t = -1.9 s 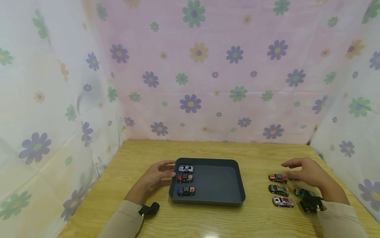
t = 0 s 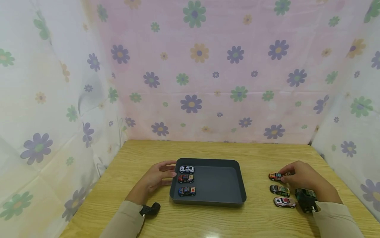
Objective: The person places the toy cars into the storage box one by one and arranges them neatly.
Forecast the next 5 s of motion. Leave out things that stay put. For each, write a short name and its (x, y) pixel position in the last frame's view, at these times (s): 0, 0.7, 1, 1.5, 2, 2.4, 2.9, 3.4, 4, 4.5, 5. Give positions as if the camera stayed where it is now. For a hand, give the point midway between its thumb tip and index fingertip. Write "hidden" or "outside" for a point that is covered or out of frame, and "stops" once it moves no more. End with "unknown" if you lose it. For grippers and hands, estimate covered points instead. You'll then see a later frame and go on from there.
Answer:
orange and red toy car: (277, 177) (273, 173) (268, 169) (261, 161) (254, 153) (243, 153) (228, 157) (222, 163) (215, 168) (214, 170) (213, 171)
right hand: (275, 177) (270, 173) (266, 170) (259, 161) (254, 153) (243, 154) (228, 157) (220, 162) (214, 167) (211, 170) (210, 171)

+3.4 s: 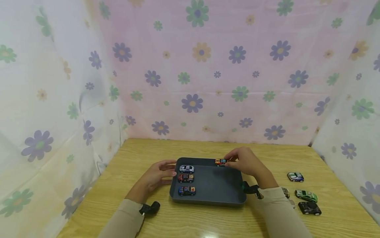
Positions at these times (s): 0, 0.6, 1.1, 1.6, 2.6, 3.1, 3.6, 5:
orange and red toy car: (222, 163) (216, 168) (214, 170) (213, 171) stops
right hand: (220, 162) (214, 167) (212, 170) (210, 170) (209, 171) (209, 171) (209, 170) (230, 170)

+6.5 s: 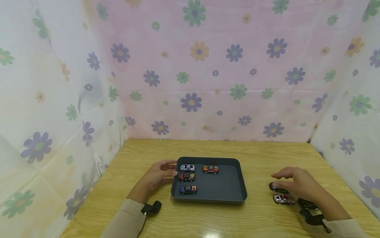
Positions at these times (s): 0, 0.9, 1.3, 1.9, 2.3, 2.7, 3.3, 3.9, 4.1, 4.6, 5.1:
black and green toy car: (278, 188) (278, 188) (278, 187) (274, 183) (266, 179) (261, 175) (249, 168) (240, 162) (237, 157) (228, 157) (218, 162)
right hand: (267, 180) (274, 187) (273, 188) (270, 184) (262, 180) (257, 176) (246, 168) (237, 163) (235, 158) (225, 158) (215, 163)

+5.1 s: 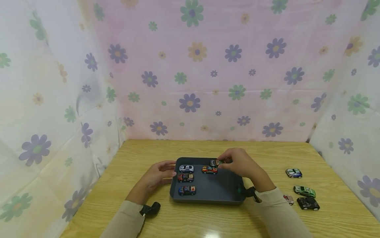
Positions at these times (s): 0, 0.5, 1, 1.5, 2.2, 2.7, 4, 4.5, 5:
black and green toy car: (217, 163) (213, 171) (212, 175) (212, 176) stops
right hand: (213, 164) (210, 171) (208, 175) (208, 176) (208, 177) (208, 177) (208, 176) (218, 173) (233, 176)

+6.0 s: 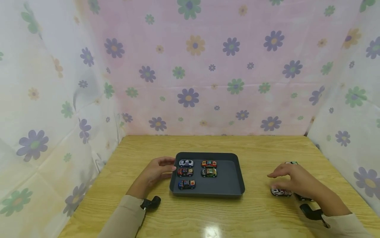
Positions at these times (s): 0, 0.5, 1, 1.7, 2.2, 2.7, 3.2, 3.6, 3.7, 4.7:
white and red toy car: (281, 192) (280, 191) (280, 191) (273, 185) (262, 176) (252, 171) (241, 168) (232, 167) (230, 166) (216, 169)
right hand: (265, 181) (273, 190) (274, 192) (268, 186) (258, 178) (248, 173) (237, 170) (229, 169) (227, 168) (213, 170)

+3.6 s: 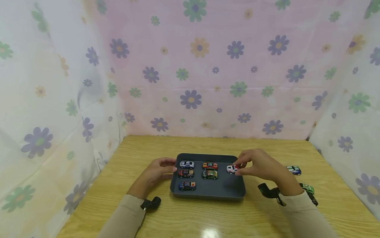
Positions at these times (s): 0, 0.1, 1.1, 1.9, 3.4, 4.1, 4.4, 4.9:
white and red toy car: (234, 169) (232, 169) (217, 171) (213, 180) (212, 186) stops
right hand: (230, 171) (228, 170) (214, 172) (209, 181) (208, 186) (208, 186) (209, 181) (220, 172)

